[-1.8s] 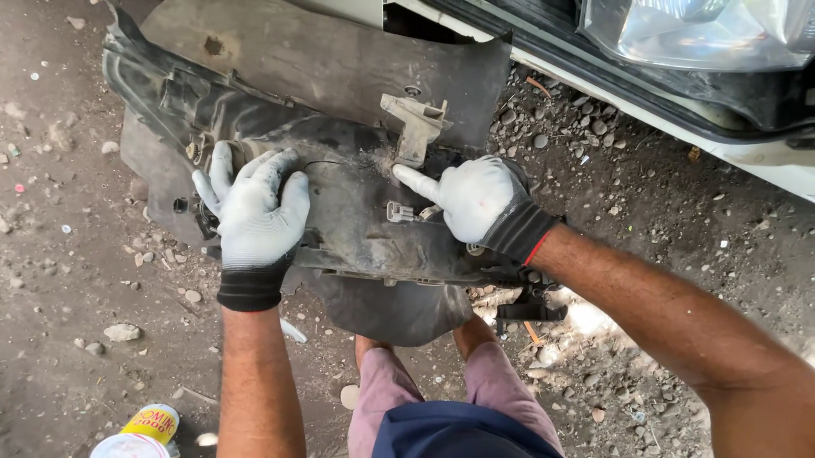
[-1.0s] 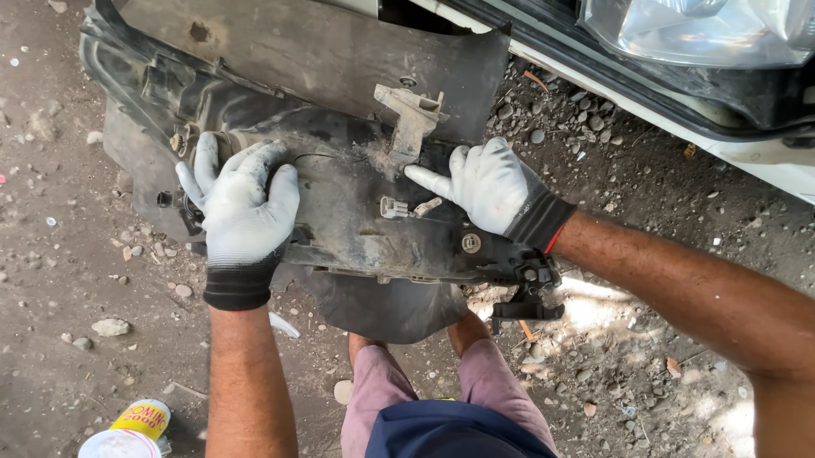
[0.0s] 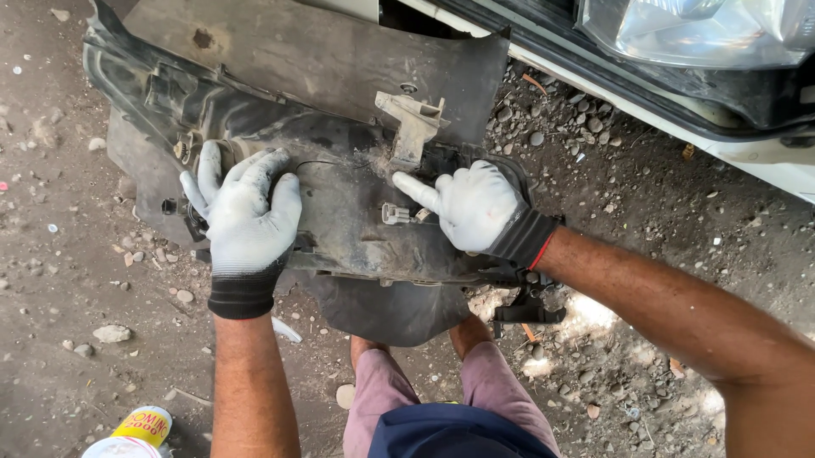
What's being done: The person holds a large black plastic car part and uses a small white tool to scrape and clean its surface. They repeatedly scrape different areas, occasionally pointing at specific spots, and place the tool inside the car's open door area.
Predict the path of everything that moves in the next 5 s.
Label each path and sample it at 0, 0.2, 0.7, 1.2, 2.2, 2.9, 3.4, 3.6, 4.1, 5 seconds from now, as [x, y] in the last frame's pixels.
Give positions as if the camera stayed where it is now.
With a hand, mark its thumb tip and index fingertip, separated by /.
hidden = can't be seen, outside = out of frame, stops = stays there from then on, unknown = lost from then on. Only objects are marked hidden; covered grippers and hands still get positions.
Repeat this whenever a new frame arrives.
left hand: [293, 180]/[286, 158] [291, 179]/[285, 161] [293, 181]/[285, 160] [291, 180]/[286, 158] [290, 182]/[286, 161] [288, 180]/[283, 157] [280, 176]/[217, 137] [280, 179]/[218, 138] [278, 175]/[234, 143] [264, 201]/[226, 169]
right hand: [449, 212]/[398, 171] [463, 204]/[409, 166] [432, 210]/[376, 160] [462, 195]/[400, 160] [470, 200]/[427, 158] [459, 203]/[432, 158] [510, 209]/[502, 198] [519, 207]/[526, 209] [636, 26]/[639, 23] outside

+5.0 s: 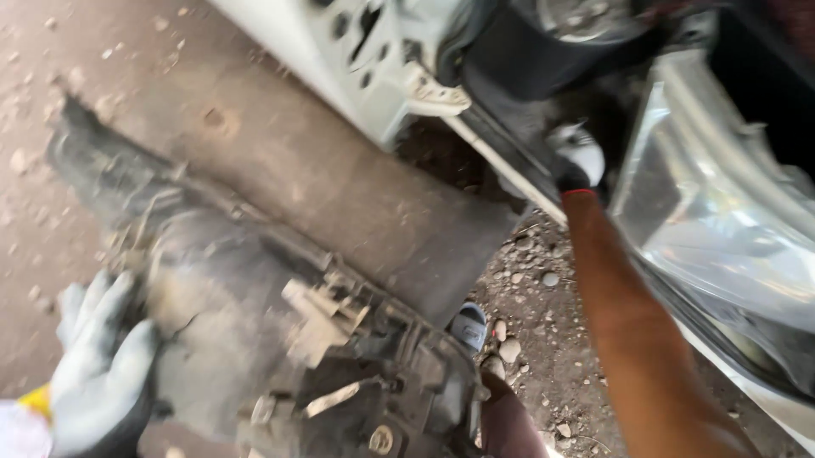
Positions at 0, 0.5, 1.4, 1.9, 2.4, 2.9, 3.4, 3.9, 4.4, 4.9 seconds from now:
black plastic headlight housing: [242, 337] [233, 343] [236, 349] [234, 352] [232, 353] [235, 350] [235, 351] [232, 353] [228, 356] [226, 357]
small white bottle-like tool with thin tip: [572, 132] [522, 192] outside outside outside outside outside outside outside outside
left hand: [148, 335]/[125, 288] [164, 312]/[142, 276] [176, 311]/[160, 276] [176, 315]/[159, 278] [173, 316]/[156, 280] [175, 313]/[158, 277] [177, 313]/[159, 277] [174, 316]/[157, 279] [174, 317]/[155, 282] [170, 319]/[153, 284]
right hand: [556, 133]/[552, 135] [505, 356]/[515, 357] outside/[330, 424] outside/[337, 420] [336, 457]/[325, 404] outside/[320, 420] outside/[324, 418] outside/[304, 426] [300, 457]/[302, 434] outside/[287, 433]

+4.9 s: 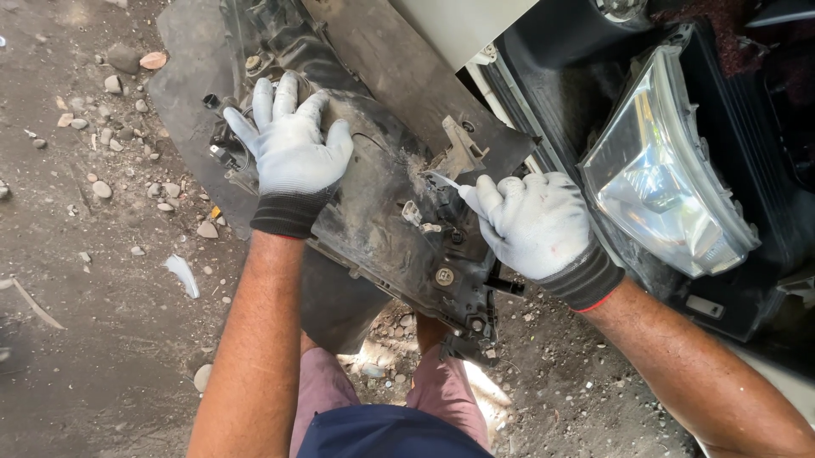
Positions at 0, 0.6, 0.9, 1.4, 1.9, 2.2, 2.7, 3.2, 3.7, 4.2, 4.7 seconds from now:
small white bottle-like tool with thin tip: [469, 196] [467, 193] [466, 193] [469, 191] [464, 190] [459, 194] [465, 199] [467, 203] [475, 205] [556, 217] [617, 204]
left hand: [343, 129]/[324, 101] [343, 133]/[325, 104] [343, 132]/[325, 103] [343, 135]/[325, 106] [343, 135]/[325, 106] [343, 135]/[324, 105] [343, 135]/[324, 106] [340, 133]/[323, 104] [338, 131]/[323, 103] [338, 144]/[318, 104] [343, 147]/[267, 114]
right hand: [482, 215]/[495, 183] [474, 210]/[493, 187] [474, 212]/[494, 190] [480, 205]/[500, 194] [469, 201]/[496, 196] [472, 210]/[493, 199] [470, 206]/[496, 202] [485, 214]/[498, 201] [480, 211]/[506, 205] [560, 234]/[550, 211] [628, 219]/[610, 203]

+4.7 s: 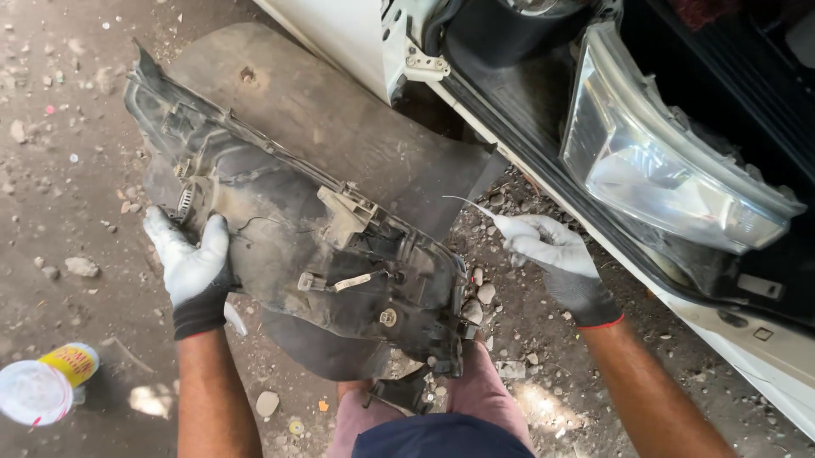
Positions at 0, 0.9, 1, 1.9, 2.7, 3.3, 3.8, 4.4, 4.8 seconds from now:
black plastic headlight housing: [283, 244] [292, 231] [290, 237] [278, 235] [270, 248] stops
small white bottle-like tool with thin tip: [512, 226] [570, 154] [587, 93] [497, 123] [319, 282] [321, 282] [329, 281] [332, 273] [342, 270]
left hand: [222, 221]/[151, 207] [233, 215]/[178, 202] [228, 221]/[177, 209] [214, 222]/[156, 208] [207, 218]/[148, 205] stops
right hand: [520, 243]/[509, 224] [557, 171]/[554, 160] [577, 116]/[575, 103] [515, 147]/[506, 133] [357, 276]/[357, 258] [359, 274]/[365, 262] [366, 274]/[373, 261] [368, 265]/[380, 256] [378, 263]/[383, 250]

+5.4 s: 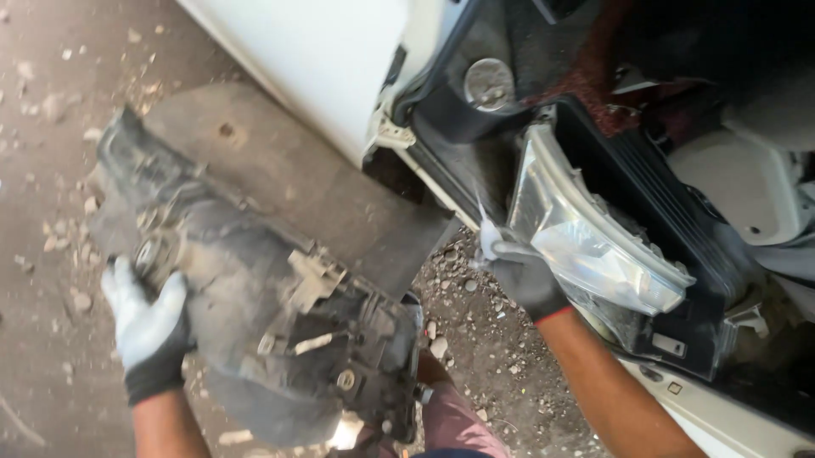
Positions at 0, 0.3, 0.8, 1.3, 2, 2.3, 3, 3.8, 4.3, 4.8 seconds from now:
black plastic headlight housing: [244, 295] [260, 293] [258, 285] [256, 288] [249, 282] [256, 272] [254, 254] [259, 261] [266, 256] [264, 254]
small white bottle-like tool with thin tip: [489, 234] [524, 106] [499, 29] [499, 38] [475, 19] stops
left hand: [179, 277]/[123, 258] [192, 280]/[138, 262] [189, 296]/[188, 272] [185, 275]/[140, 251] [181, 283]/[178, 265] [190, 267]/[137, 242] [191, 221]/[125, 203] [202, 217]/[137, 196] [207, 217]/[137, 197] [209, 216]/[139, 198]
right hand: [501, 247]/[484, 235] [505, 130]/[508, 127] [488, 51]/[491, 47] [492, 64]/[494, 55] [478, 93]/[487, 80] [485, 80]/[489, 76] [353, 274]/[354, 266] [316, 280]/[318, 274] [335, 261]/[338, 257] [325, 261]/[332, 257]

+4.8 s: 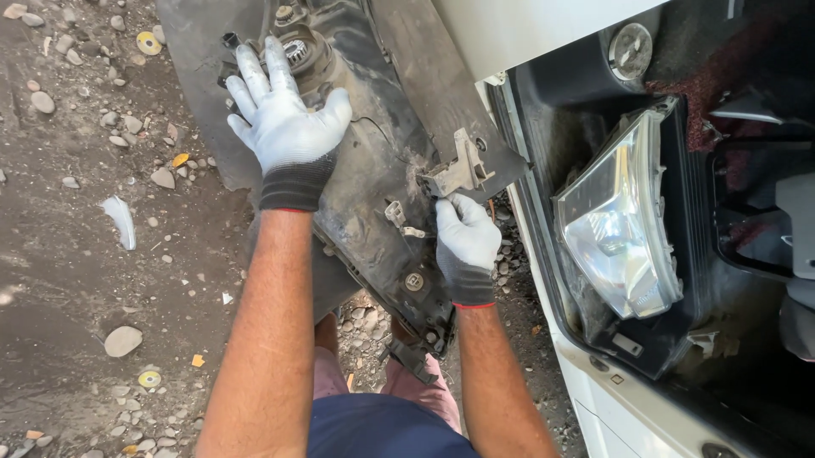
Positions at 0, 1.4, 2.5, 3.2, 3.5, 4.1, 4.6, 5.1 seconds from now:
black plastic headlight housing: [379, 168] [372, 170] [367, 160] [372, 157] [372, 165] [371, 161] [360, 163] [372, 165]
left hand: [342, 100]/[267, 40] [333, 102]/[267, 40] [318, 95]/[262, 33] [326, 108]/[270, 53] [329, 111]/[272, 58] [318, 106]/[265, 49] [308, 99]/[247, 40] [334, 96]/[263, 31]
right hand: [443, 200]/[444, 198] [455, 220]/[453, 209] [468, 248]/[463, 244] [621, 92]/[629, 90] [601, 91]/[612, 98] [617, 95]/[621, 95] [593, 127]/[592, 125] [469, 218]/[464, 209]

